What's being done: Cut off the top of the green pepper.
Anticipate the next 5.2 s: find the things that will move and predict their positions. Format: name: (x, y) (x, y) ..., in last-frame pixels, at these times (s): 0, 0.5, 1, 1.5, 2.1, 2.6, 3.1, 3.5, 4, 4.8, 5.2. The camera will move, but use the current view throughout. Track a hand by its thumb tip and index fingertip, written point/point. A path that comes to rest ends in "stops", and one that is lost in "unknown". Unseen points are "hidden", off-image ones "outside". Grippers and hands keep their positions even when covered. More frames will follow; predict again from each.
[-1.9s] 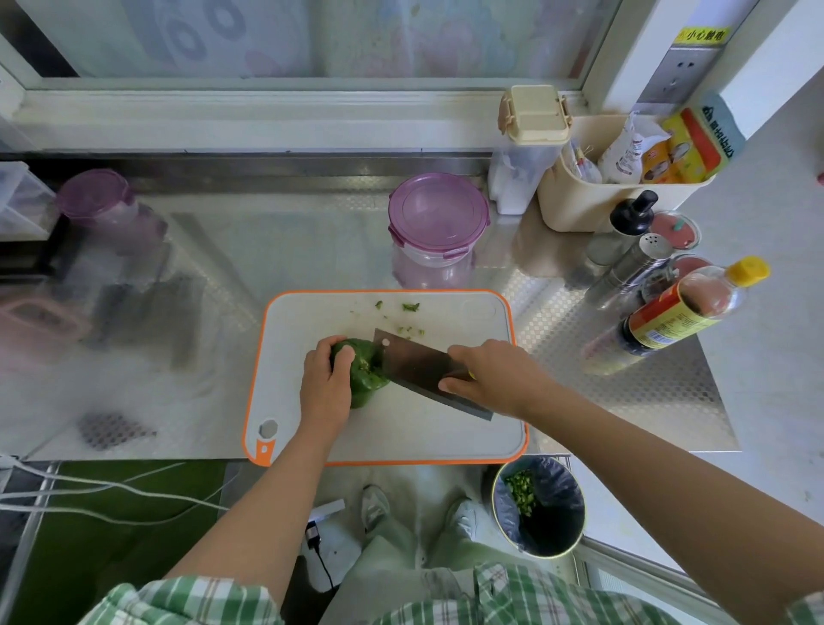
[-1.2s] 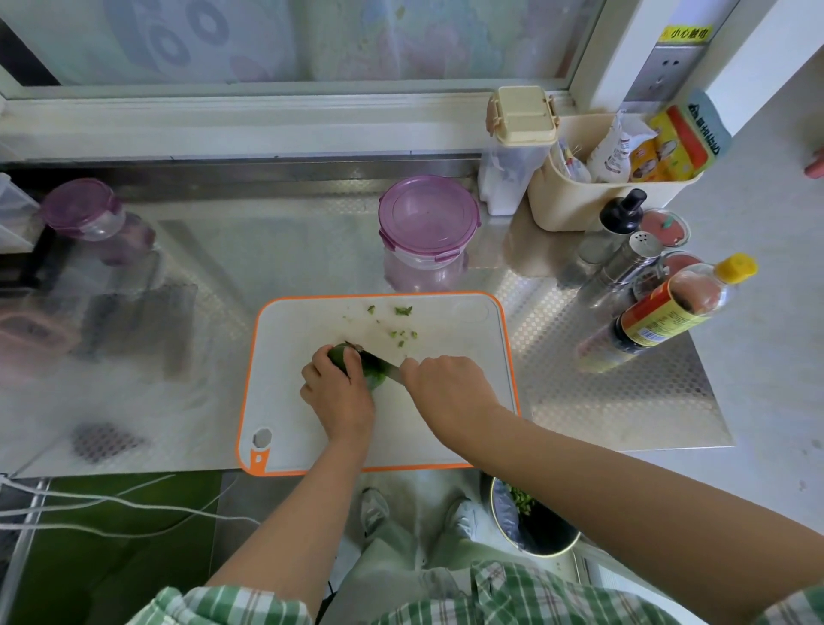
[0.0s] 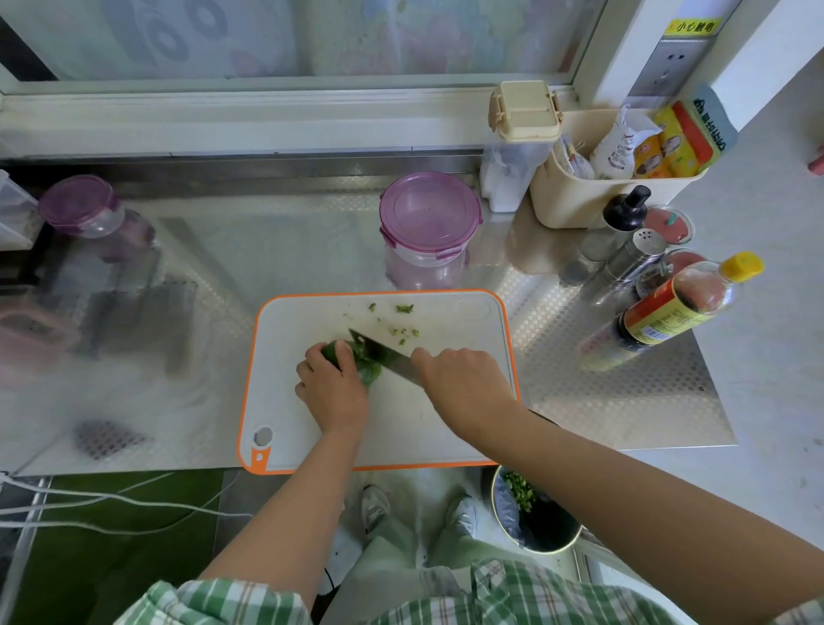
steel cleaver knife: (398, 363) (399, 369) (398, 347) (400, 369) (407, 378) (405, 364) (402, 361) (391, 355) (404, 361) (411, 347) (398, 360)
left hand: (337, 343)/(326, 349) (326, 348)/(331, 344) (324, 345)/(325, 346) (350, 366)/(320, 350) (341, 344)/(336, 339) (344, 325)/(342, 334) (346, 318)/(340, 329) stops
right hand: (449, 368)/(432, 357) (424, 365)/(425, 360) (440, 356)/(427, 344) (421, 373)/(431, 369) (441, 378)/(439, 372) (436, 368)/(440, 364) (427, 367)/(426, 363) (430, 376)/(416, 360) (430, 366)/(429, 359) (438, 345)/(434, 333) (437, 369)/(425, 360)

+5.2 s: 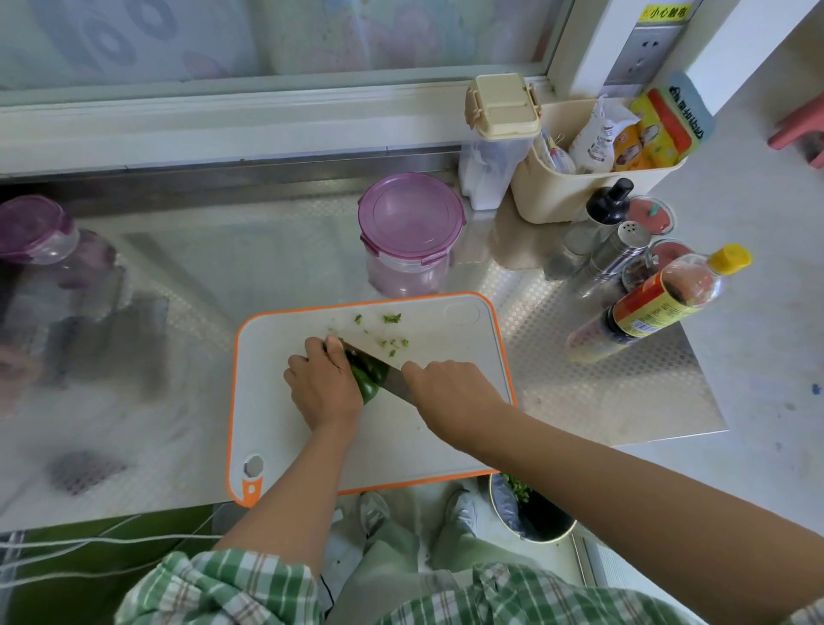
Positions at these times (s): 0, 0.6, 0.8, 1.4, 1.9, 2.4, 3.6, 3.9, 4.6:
green bell pepper: (360, 376) (346, 366) (342, 378) (345, 384) (348, 383) (337, 380) (333, 391) (331, 393) (336, 385)
steel cleaver knife: (391, 379) (403, 378) (412, 379) (406, 397) (383, 388) (401, 377) (402, 399) (400, 403) (402, 372)
left hand: (327, 339)/(322, 351) (317, 344)/(311, 349) (319, 363)/(308, 359) (338, 377)/(316, 371) (342, 373)/(319, 369) (345, 384)/(305, 368) (359, 409)/(306, 364) (357, 412)/(306, 371) (368, 400)/(308, 369)
right hand: (433, 385)/(419, 377) (417, 381)/(427, 374) (429, 383)/(442, 379) (418, 399)/(428, 393) (420, 400)/(408, 386) (412, 378)/(419, 364) (414, 399)/(427, 392) (414, 405)/(424, 400) (428, 382)/(425, 368)

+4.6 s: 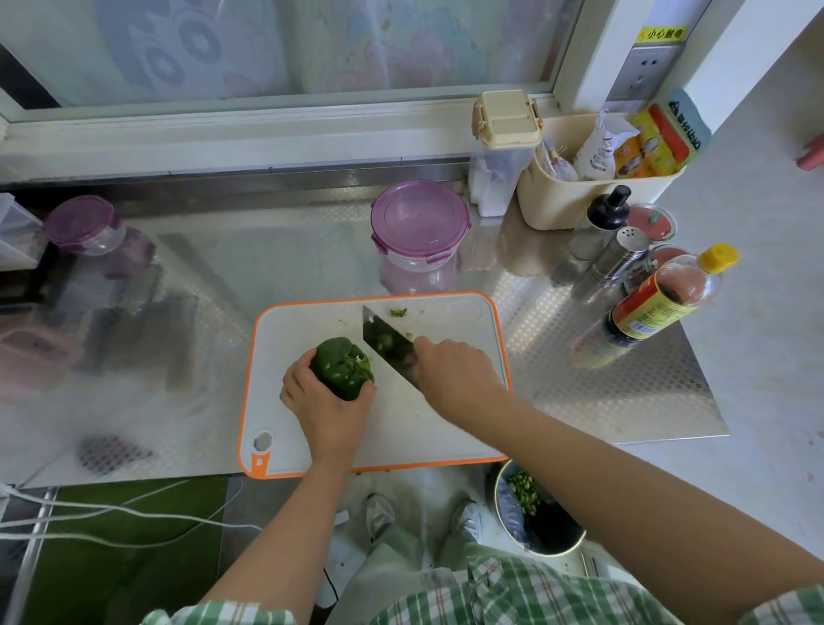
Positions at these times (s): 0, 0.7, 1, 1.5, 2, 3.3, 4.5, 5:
green bell pepper: (341, 367) (347, 371) (353, 368) (334, 373) (337, 371) (334, 369) (316, 385) (330, 385)
steel cleaver knife: (400, 353) (395, 373) (395, 367) (409, 370) (394, 378) (370, 369) (380, 375) (390, 381)
left hand: (370, 382)/(316, 350) (371, 391)/(324, 348) (377, 390)/(332, 349) (360, 399)/(308, 360) (352, 384)/(314, 353) (348, 377)/(313, 360) (346, 395)/(286, 363) (340, 394)/(312, 364)
right hand: (424, 363)/(422, 351) (402, 368)/(418, 370) (420, 370)/(421, 361) (420, 371)/(432, 371) (403, 377)/(415, 376) (403, 380)/(395, 369) (390, 376)/(403, 373) (401, 383)/(411, 373)

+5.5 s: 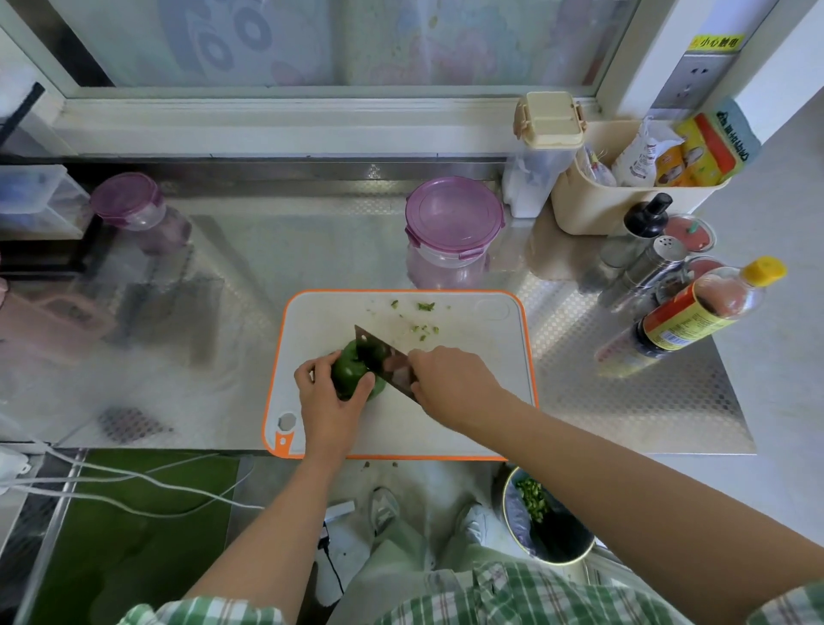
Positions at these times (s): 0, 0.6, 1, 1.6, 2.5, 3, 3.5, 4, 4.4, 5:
steel cleaver knife: (395, 369) (409, 368) (419, 366) (419, 369) (408, 377) (397, 362) (420, 368) (399, 363) (431, 350) (413, 359)
left hand: (370, 375)/(344, 353) (368, 373)/(337, 354) (367, 377)/(337, 355) (385, 385)/(336, 342) (363, 379)/(324, 358) (383, 369)/(336, 353) (369, 371)/(325, 360) (376, 370)/(333, 353) (361, 371)/(326, 354) (355, 364)/(338, 343)
right hand: (418, 373)/(415, 364) (422, 373)/(433, 368) (436, 369)/(448, 370) (432, 371)/(433, 366) (419, 377)/(434, 377) (439, 372)/(421, 362) (432, 371)/(452, 369) (431, 367)/(423, 360) (447, 355)/(464, 358) (424, 357)/(434, 350)

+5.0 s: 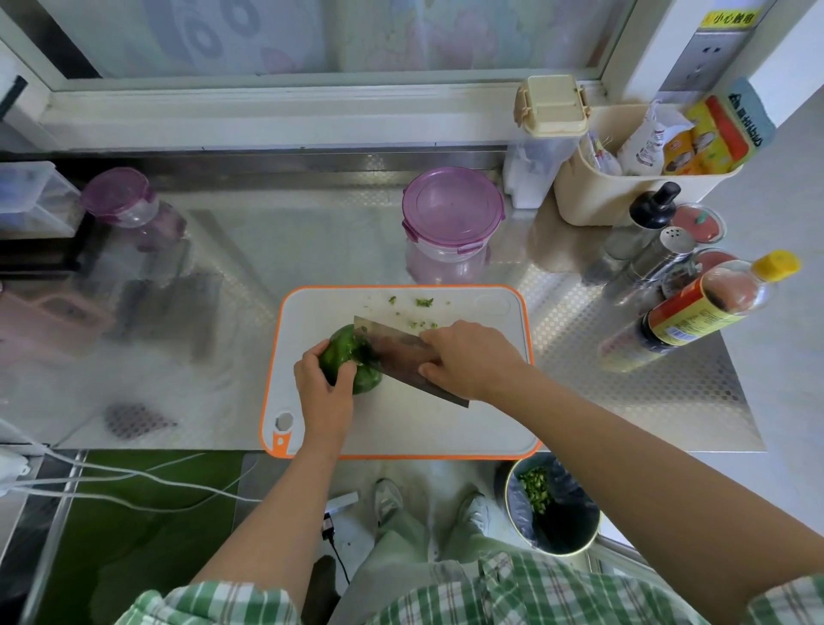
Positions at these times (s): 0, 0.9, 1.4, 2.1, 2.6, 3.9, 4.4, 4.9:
green bell pepper: (352, 358) (371, 350) (358, 344) (362, 344) (363, 343) (366, 341) stops
steel cleaver knife: (409, 360) (432, 349) (416, 347) (402, 330) (416, 342) (424, 342) (417, 339) (424, 347)
left hand: (351, 365)/(334, 342) (354, 331)/(357, 325) (345, 323)/(341, 320) (339, 323)/(345, 318) (336, 320)/(346, 317) (340, 308)/(358, 313) stops
right hand: (421, 358)/(431, 350) (447, 354)/(456, 348) (416, 344)/(437, 339) (412, 327)/(417, 310) (407, 339)/(426, 327) (415, 339)/(430, 330) (409, 336)/(428, 324) (403, 340)/(420, 316)

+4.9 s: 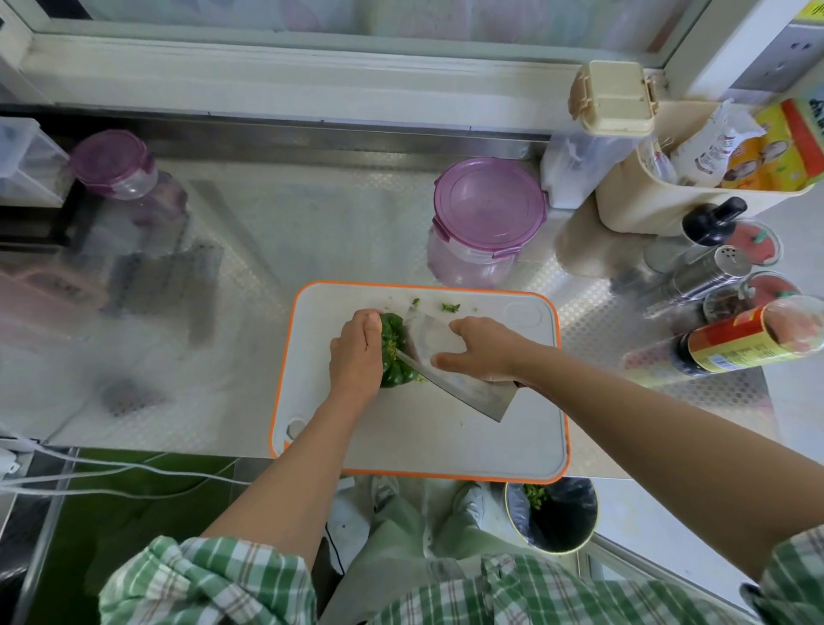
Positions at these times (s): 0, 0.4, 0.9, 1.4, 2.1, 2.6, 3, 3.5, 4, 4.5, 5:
green bell pepper: (393, 349) (397, 349) (387, 353) (393, 358) (395, 364) (397, 368) (391, 368) (383, 363) (387, 371) (380, 369) (373, 371)
steel cleaver knife: (452, 362) (454, 364) (447, 355) (456, 365) (464, 369) (471, 380) (470, 376) (451, 370) (461, 381) (468, 394) (453, 382)
left hand: (365, 315)/(380, 319) (366, 313)/(381, 316) (395, 353)/(375, 314) (414, 388)/(381, 326) (412, 395)/(382, 334) (416, 395)/(380, 336) (408, 401)/(369, 340) (405, 395)/(363, 332) (408, 396)/(380, 347) (402, 402)/(356, 359) (388, 402)/(352, 339)
right hand: (432, 355)/(448, 326) (435, 357)/(461, 359) (435, 351)/(452, 335) (437, 356)/(455, 342) (444, 363)/(459, 335) (448, 366)/(480, 374) (455, 362)/(480, 365) (440, 360)/(458, 347) (435, 366)/(470, 375) (443, 371)/(468, 394) (431, 368)/(454, 350)

